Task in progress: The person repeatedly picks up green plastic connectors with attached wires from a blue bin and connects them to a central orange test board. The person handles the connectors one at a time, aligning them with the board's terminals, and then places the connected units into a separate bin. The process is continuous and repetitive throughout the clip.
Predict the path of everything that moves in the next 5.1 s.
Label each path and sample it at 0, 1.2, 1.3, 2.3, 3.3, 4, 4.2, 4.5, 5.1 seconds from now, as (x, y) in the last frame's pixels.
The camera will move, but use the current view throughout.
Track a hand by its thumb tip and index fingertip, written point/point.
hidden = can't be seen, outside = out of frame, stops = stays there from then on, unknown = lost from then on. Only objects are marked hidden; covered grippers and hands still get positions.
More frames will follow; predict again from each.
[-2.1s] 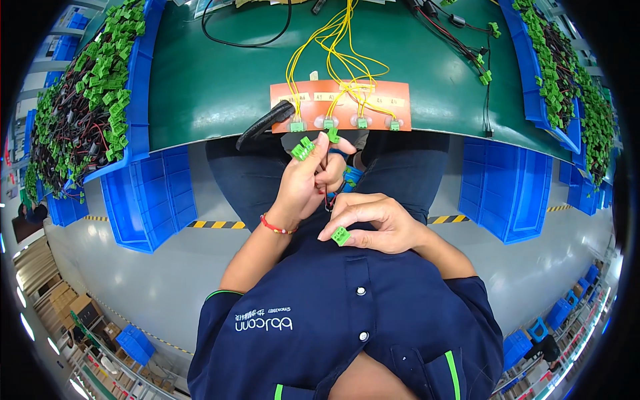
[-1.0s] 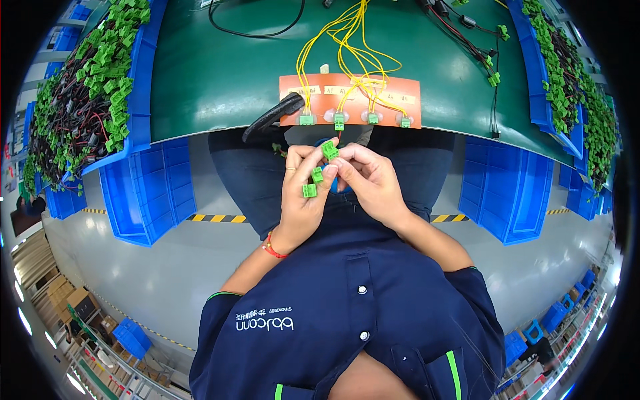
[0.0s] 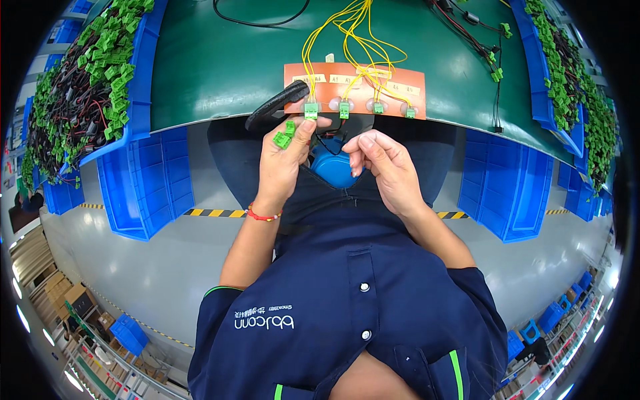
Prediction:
bunch of wires with green connectors: (284, 137) (319, 166) (319, 167) (308, 179) (316, 185) (331, 202) (336, 204) (340, 197) (334, 201)
wire harness with green connectors: (330, 148) (354, 156) (354, 157) (340, 162) (336, 160) (337, 151) (343, 156) (344, 155) (342, 149)
left hand: (305, 121)/(321, 125) (343, 164)/(349, 151) (343, 167)/(349, 153) (328, 174)/(337, 174) (333, 182)/(342, 181) (350, 206)/(361, 204) (355, 206)/(366, 203) (356, 197)/(360, 196) (362, 202)/(374, 205)
right hand: (367, 139)/(346, 151) (399, 152)/(386, 142) (403, 150)/(387, 137) (371, 127)/(382, 158) (374, 125)/(381, 155) (386, 139)/(371, 140) (404, 145)/(384, 149) (411, 138)/(397, 137) (404, 132)/(389, 133)

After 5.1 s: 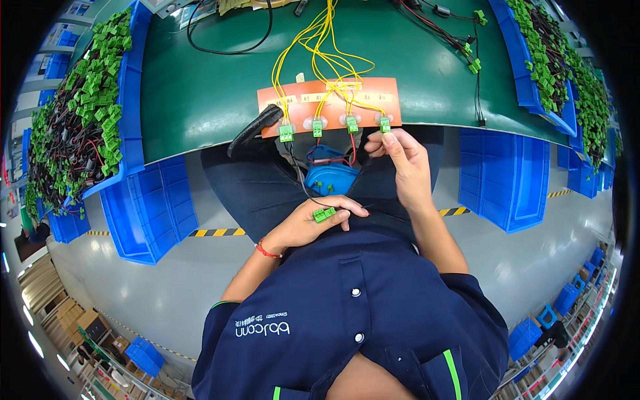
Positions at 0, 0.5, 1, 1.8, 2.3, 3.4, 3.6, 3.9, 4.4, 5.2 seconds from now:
bunch of wires with green connectors: (323, 214) (314, 196) (257, 176) (284, 184) (299, 186) (291, 165) (288, 167) (282, 167) (271, 183) (264, 167)
wire harness with green connectors: (325, 163) (322, 157) (324, 158) (341, 209) hidden hidden hidden hidden hidden hidden
wire harness with green connectors: hidden hidden hidden hidden (546, 69) (341, 159) (320, 173) (320, 177) (299, 175) (309, 178)
left hand: (350, 213)/(362, 214) (337, 190)/(351, 192) (268, 155)/(289, 144) (305, 175)/(313, 190) (323, 188)/(332, 191) (313, 161)/(327, 139) (308, 159)/(323, 143) (305, 158)/(315, 147) (286, 169)/(286, 145) (291, 156)/(301, 158)
right hand: (384, 139)/(370, 141) (399, 180)/(383, 178) (399, 150)/(390, 148) (386, 233)/(369, 217) (548, 69)/(544, 57) (353, 163)/(355, 159) (332, 175)/(329, 183) (311, 190)/(318, 166) (322, 179)/(309, 154) (326, 143)/(322, 138)

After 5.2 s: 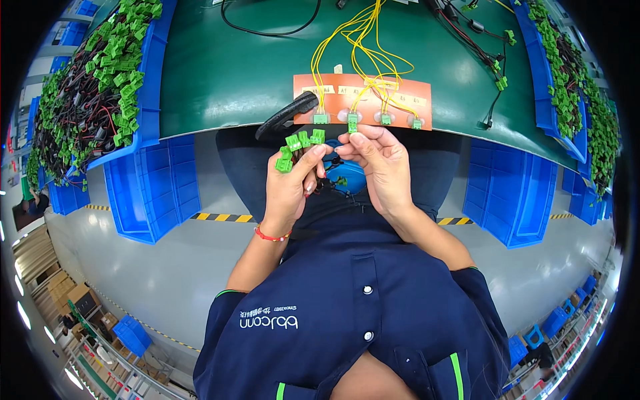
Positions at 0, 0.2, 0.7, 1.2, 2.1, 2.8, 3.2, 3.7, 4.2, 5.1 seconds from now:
bunch of wires with green connectors: (289, 154) (288, 147) (294, 145) (303, 190) (356, 197) (295, 174) (318, 183) (326, 196) (316, 183) (317, 145)
wire harness with green connectors: (334, 170) (332, 161) (332, 157) (358, 165) (350, 166) (347, 167) (354, 173) (353, 164) (355, 169) (361, 182)
left hand: (319, 146)/(327, 149) (317, 139)/(328, 143) (319, 134)/(328, 137) (323, 165)/(325, 149) (358, 193)/(374, 175) (314, 160)/(316, 147) (339, 181)/(344, 181) (355, 199)/(364, 201) (337, 183)/(349, 176) (341, 136)/(351, 154)
right hand: (356, 137)/(351, 132) (354, 134)/(348, 132) (329, 165)/(327, 147) (409, 175)/(408, 169) (406, 139)/(382, 140) (387, 132)/(361, 142) (408, 140)/(387, 161) (394, 162)/(380, 150) (442, 163)/(421, 175) (394, 143)/(379, 162)

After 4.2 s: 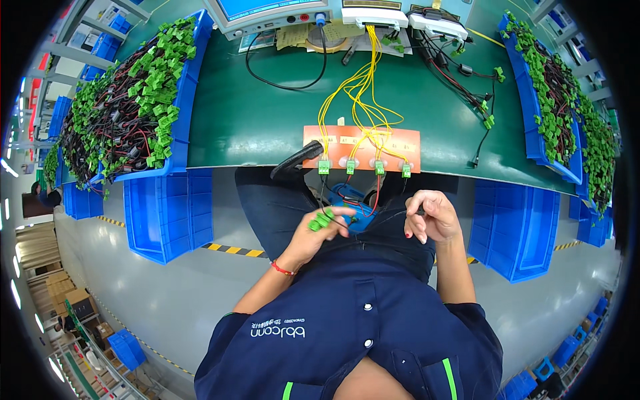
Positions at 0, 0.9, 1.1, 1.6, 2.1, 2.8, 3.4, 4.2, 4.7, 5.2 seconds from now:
bunch of wires with green connectors: (321, 220) (322, 186) (322, 206) (314, 247) (36, 173) (111, 86) hidden hidden hidden hidden
wire harness with green connectors: (355, 208) (359, 220) (362, 232) (352, 232) hidden hidden hidden hidden hidden hidden
wire harness with green connectors: hidden hidden hidden hidden hidden hidden hidden (602, 123) (544, 185) (541, 224)
left hand: (340, 221)/(351, 215) (343, 179)/(351, 194) (342, 200)/(347, 218) (336, 249)/(340, 260) (39, 162)/(39, 145) (118, 72)/(119, 64) (120, 95)/(119, 81) (127, 105)/(115, 86) (317, 197)/(323, 182) (359, 215)/(370, 197)
right hand: (430, 201)/(412, 212) (389, 185)/(376, 202) (392, 218)/(387, 234) (354, 243)/(350, 253) (337, 246)/(331, 237) (347, 237)/(347, 228) (510, 155)/(498, 137) unknown

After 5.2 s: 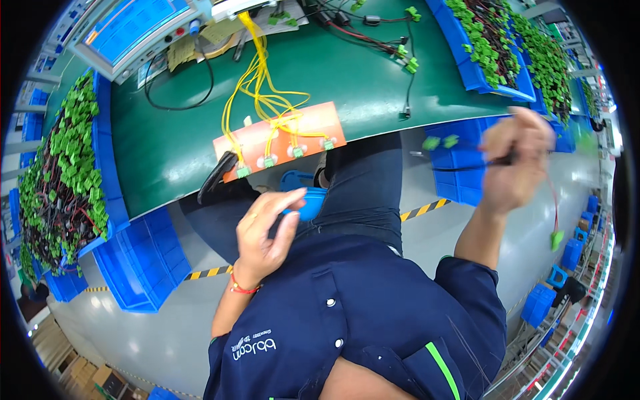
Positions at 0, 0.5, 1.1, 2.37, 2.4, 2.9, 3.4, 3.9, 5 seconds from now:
wire harness with green connectors: (502, 162) (300, 204) (274, 199) (278, 197) (278, 197) (287, 212) (285, 199) stops
left hand: (295, 211)/(299, 190) (263, 196)/(276, 186) (246, 194)/(263, 186) (290, 206)/(287, 189) (293, 204)/(289, 189) (299, 214)/(301, 216) (269, 204)/(248, 186) (290, 197)/(294, 187) (301, 208)/(305, 202)
right hand: (530, 134)/(516, 105) (304, 204)/(298, 204) (295, 182)/(281, 174) (288, 167)/(278, 180) (291, 166)/(283, 179) (332, 174)/(315, 179) (306, 192)/(294, 180) (312, 203)/(298, 191) (307, 192)/(294, 188)

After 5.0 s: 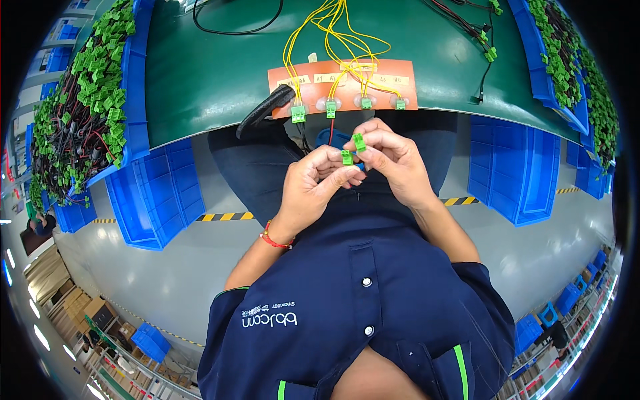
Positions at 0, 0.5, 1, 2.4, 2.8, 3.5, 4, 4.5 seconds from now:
wire harness with green connectors: (337, 153) (340, 153) (343, 148) (344, 146) (346, 147) (356, 163) (356, 187) (323, 179)
left hand: (351, 166)/(355, 161) (346, 162)/(347, 163) (355, 153)/(358, 153) (343, 151)/(360, 165) (322, 150)/(328, 150) (325, 127)/(343, 138) (352, 199)/(362, 205) (345, 167)/(370, 177)
right hand: (363, 150)/(350, 143) (371, 125)/(357, 129) (382, 130)/(373, 122) (363, 173)/(354, 150) (409, 161)/(385, 169) (413, 136)/(403, 128) (380, 190)/(367, 190) (560, 58)/(556, 46)

